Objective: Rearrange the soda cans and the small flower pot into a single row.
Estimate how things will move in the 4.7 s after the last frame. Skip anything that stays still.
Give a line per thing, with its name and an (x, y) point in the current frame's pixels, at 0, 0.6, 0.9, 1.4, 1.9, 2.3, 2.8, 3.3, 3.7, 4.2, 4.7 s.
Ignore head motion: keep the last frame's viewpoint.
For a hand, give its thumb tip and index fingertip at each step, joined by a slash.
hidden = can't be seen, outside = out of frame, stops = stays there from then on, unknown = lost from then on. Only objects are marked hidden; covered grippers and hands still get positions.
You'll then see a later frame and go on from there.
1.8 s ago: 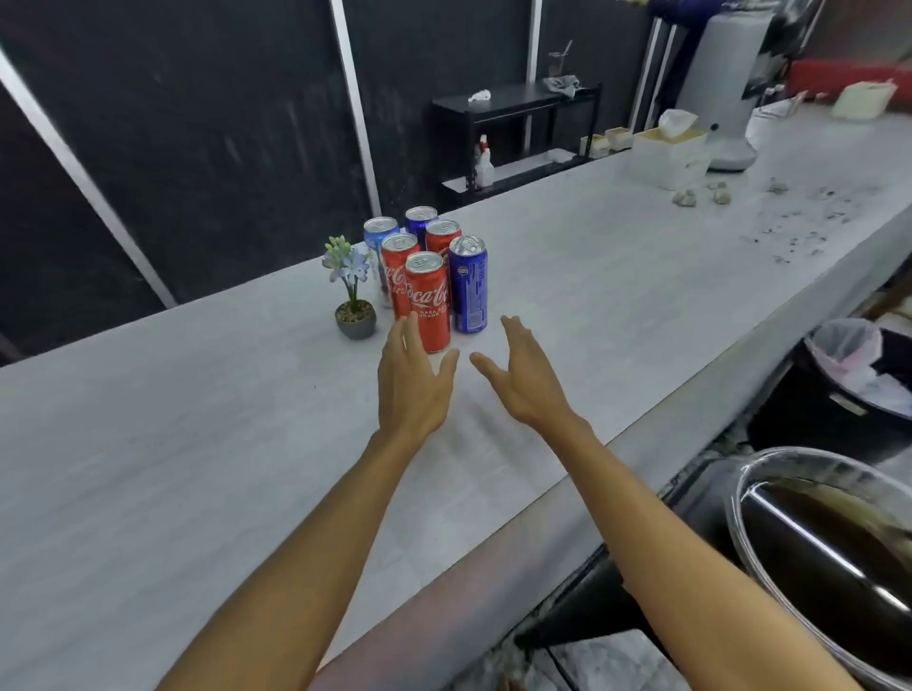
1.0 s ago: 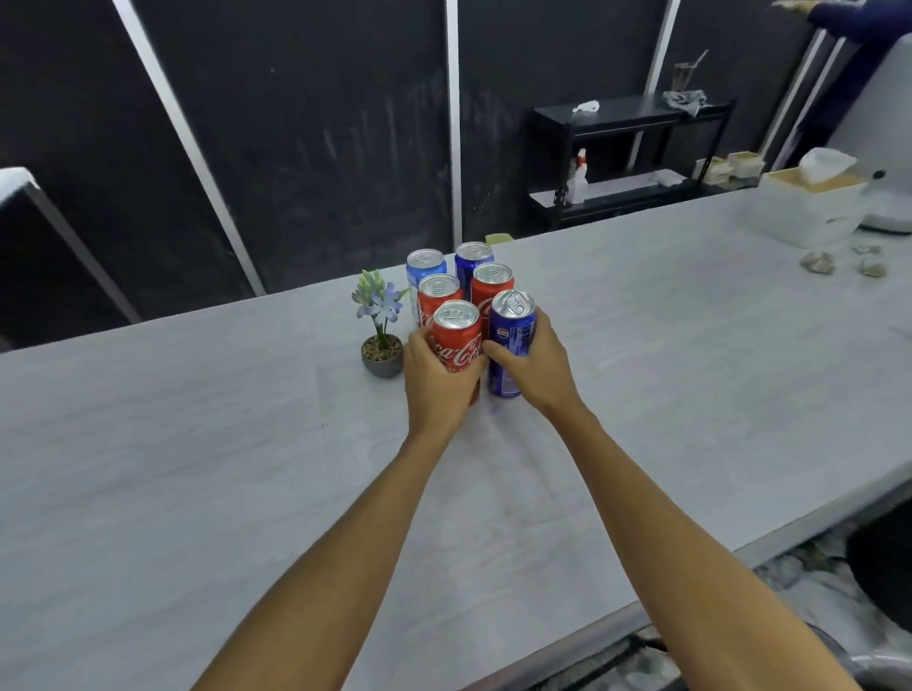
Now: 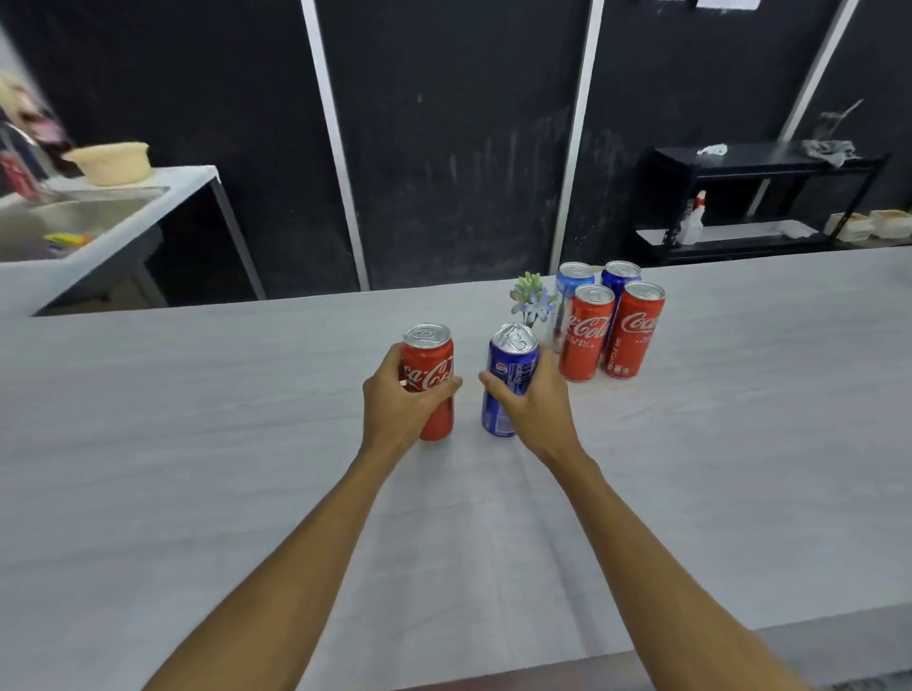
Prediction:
red Coca-Cola can: (429, 379) (217, 402) (189, 410) (187, 407) (187, 408) stops
dark blue Pepsi can: (509, 379) (294, 397) (257, 400) stops
left hand: (459, 374)/(417, 339) (238, 399)/(202, 364) (209, 408)/(176, 374) (203, 405)/(171, 371) (200, 409)/(161, 374) (189, 454)/(134, 411) (266, 492)/(257, 436) (446, 467)/(448, 415) (548, 429)/(542, 381) (600, 362)/(563, 321) (611, 329)/(565, 303)
right hand: (484, 375)/(520, 340) (252, 396)/(300, 357) (215, 399)/(263, 361) (206, 398)/(254, 359) (212, 408)/(260, 355) (220, 447)/(265, 385) (289, 480)/(310, 424) (469, 463)/(488, 413) (575, 432)/(604, 390) (616, 352)/(664, 331) (611, 319)/(642, 298)

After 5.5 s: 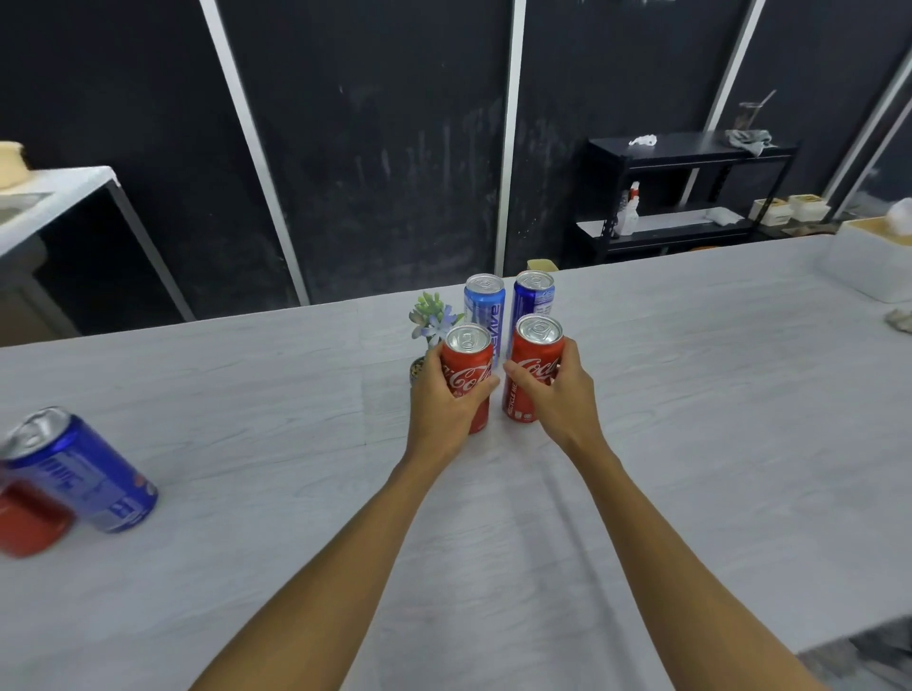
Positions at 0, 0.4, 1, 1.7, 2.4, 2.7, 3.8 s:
red Coca-Cola can: (467, 373) (348, 405) (187, 443) (177, 445) (170, 447) stops
red Coca-Cola can: (533, 368) (426, 396) (271, 430) (252, 433) stops
left hand: (499, 372)/(448, 338) (376, 402)/(328, 367) (211, 440)/(157, 407) (197, 443)/(144, 410) (185, 459)/(114, 421) (180, 500)/(109, 461) (459, 494)/(455, 432)
right hand: (506, 362)/(543, 332) (393, 393)/(437, 354) (218, 436)/(275, 391) (199, 439)/(254, 395) (213, 446)/(272, 387) (237, 475)/(295, 415) (485, 500)/(515, 444)

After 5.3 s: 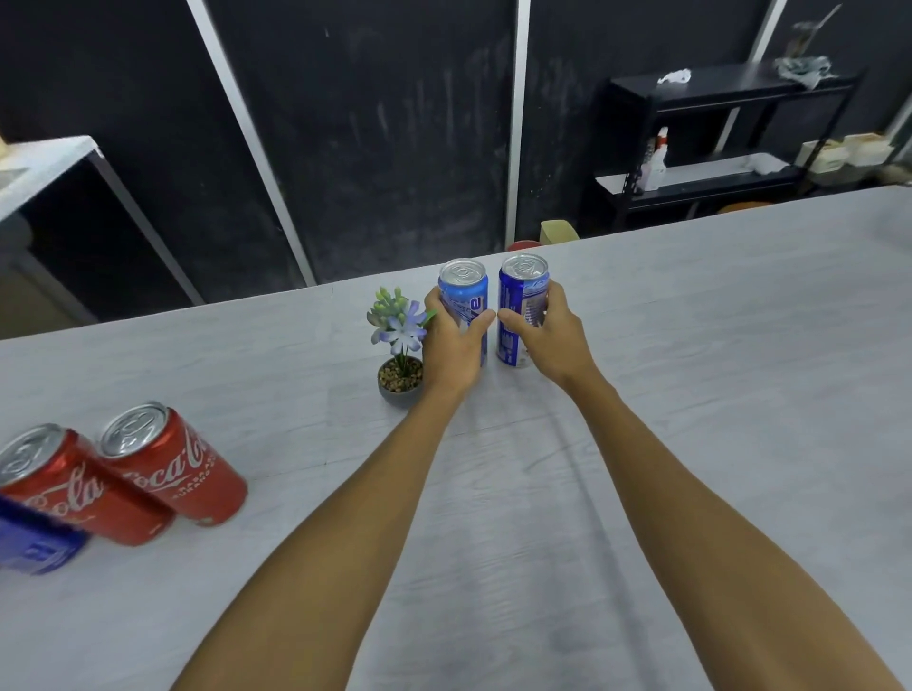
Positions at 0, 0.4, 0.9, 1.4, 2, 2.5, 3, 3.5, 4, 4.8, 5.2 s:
light blue Revive can: (465, 305) (483, 326) (428, 385) (291, 426) (269, 437) (267, 437) (264, 445) stops
dark blue and silver can: (522, 308) (544, 328) (507, 383) (370, 420) (350, 430) stops
small flower pot: (402, 380) (402, 380) (402, 380) (402, 380) (402, 380) (402, 380) (402, 380) (402, 380) (404, 383) (432, 396) (424, 475)
left hand: (491, 308)/(445, 285) (508, 329)/(465, 302) (453, 390)/(406, 352) (314, 428)/(267, 388) (292, 442)/(243, 402) (292, 450)/(227, 400) (326, 536)/(295, 485) (446, 540)/(441, 478) (454, 526)/(444, 467) (451, 533)/(441, 473) (365, 594)/(364, 522)
right hand: (504, 308)/(534, 280) (526, 328)/(557, 298) (486, 388)/(520, 345) (342, 430)/(381, 383) (317, 441)/(359, 387) (316, 446)/(358, 390) (384, 461)/(425, 408) (419, 429)/(449, 375) (388, 408)/(418, 355) (415, 418)/(445, 373) (401, 499)/(440, 443)

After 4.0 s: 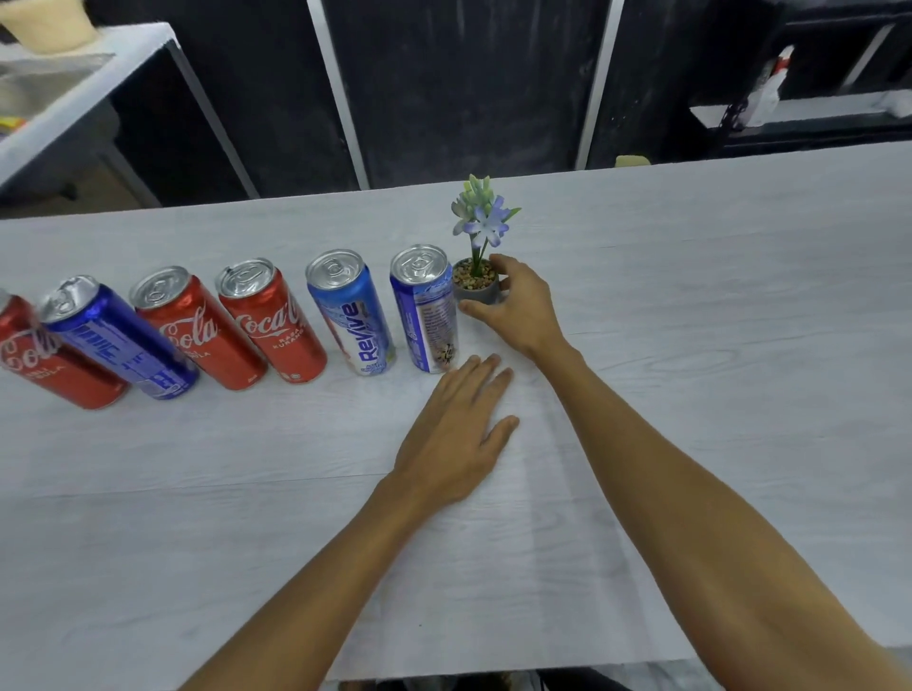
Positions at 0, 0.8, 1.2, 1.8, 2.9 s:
small flower pot: (476, 282) (504, 296) (491, 363) (271, 419) (229, 417)
left hand: (514, 411)/(509, 361) (511, 416)/(506, 365) (432, 450)/(433, 395) (195, 474)/(199, 423) (174, 473)/(178, 424)
right hand: (459, 303)/(491, 258) (485, 314)/(517, 277) (469, 380)/(509, 337) (252, 442)/(298, 388) (218, 455)/(267, 384)

